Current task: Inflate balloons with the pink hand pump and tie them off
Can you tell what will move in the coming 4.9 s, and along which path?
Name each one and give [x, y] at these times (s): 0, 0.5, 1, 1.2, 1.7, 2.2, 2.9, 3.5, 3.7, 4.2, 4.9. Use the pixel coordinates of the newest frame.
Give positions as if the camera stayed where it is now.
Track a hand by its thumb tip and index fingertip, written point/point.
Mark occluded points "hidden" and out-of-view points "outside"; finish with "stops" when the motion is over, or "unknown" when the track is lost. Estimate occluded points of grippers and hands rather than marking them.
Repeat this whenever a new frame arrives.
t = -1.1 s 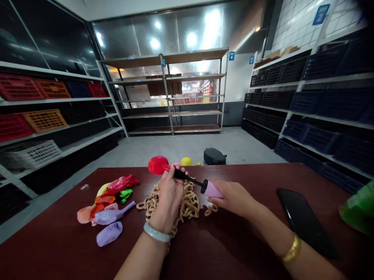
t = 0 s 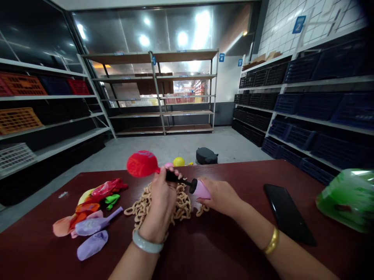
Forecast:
red printed balloon: [143, 164] [117, 167] [147, 165] [122, 163] [138, 162] [139, 158] [145, 161] [106, 162] [108, 164] [143, 165] [115, 165]
left hand: [166, 165]/[166, 170] [147, 163]/[150, 167] [171, 169]/[173, 173] [149, 163]/[150, 168] [164, 166]/[166, 170] [167, 166]/[167, 170] [174, 170]/[176, 174] [146, 162]/[146, 166] [144, 164]/[145, 168] [177, 173]/[178, 178] [157, 165]/[155, 170]
right hand: [200, 201]/[198, 181] [204, 193]/[204, 176] [195, 199]/[195, 183] [199, 199]/[198, 182] [202, 197]/[202, 180] [199, 201]/[197, 182] [199, 200]/[198, 181] [202, 198]/[200, 179] [203, 196]/[201, 179] [198, 201]/[196, 182] [206, 193]/[204, 176]

